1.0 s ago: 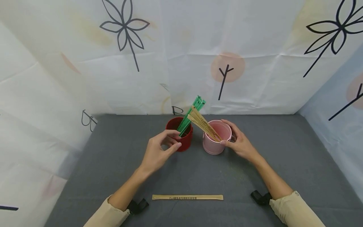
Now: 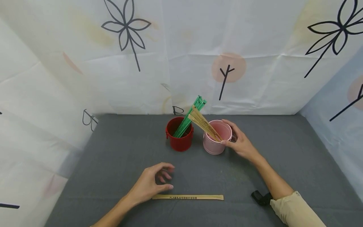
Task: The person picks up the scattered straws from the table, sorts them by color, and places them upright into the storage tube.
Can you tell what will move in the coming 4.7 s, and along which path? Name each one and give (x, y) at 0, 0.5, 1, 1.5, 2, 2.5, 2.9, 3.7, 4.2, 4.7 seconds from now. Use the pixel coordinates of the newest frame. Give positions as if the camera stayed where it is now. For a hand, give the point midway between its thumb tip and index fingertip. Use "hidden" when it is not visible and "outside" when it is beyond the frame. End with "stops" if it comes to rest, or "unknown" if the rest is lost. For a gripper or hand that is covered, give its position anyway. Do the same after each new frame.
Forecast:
straw in tan paper wrapper: (188, 197) (188, 197) (188, 192) (188, 182) (188, 175) (182, 158) (181, 140) (191, 131) (201, 127) (206, 129)
left hand: (173, 181) (167, 197) (166, 196) (168, 190) (165, 177) (158, 160) (156, 145) (170, 129) (183, 121) (194, 118)

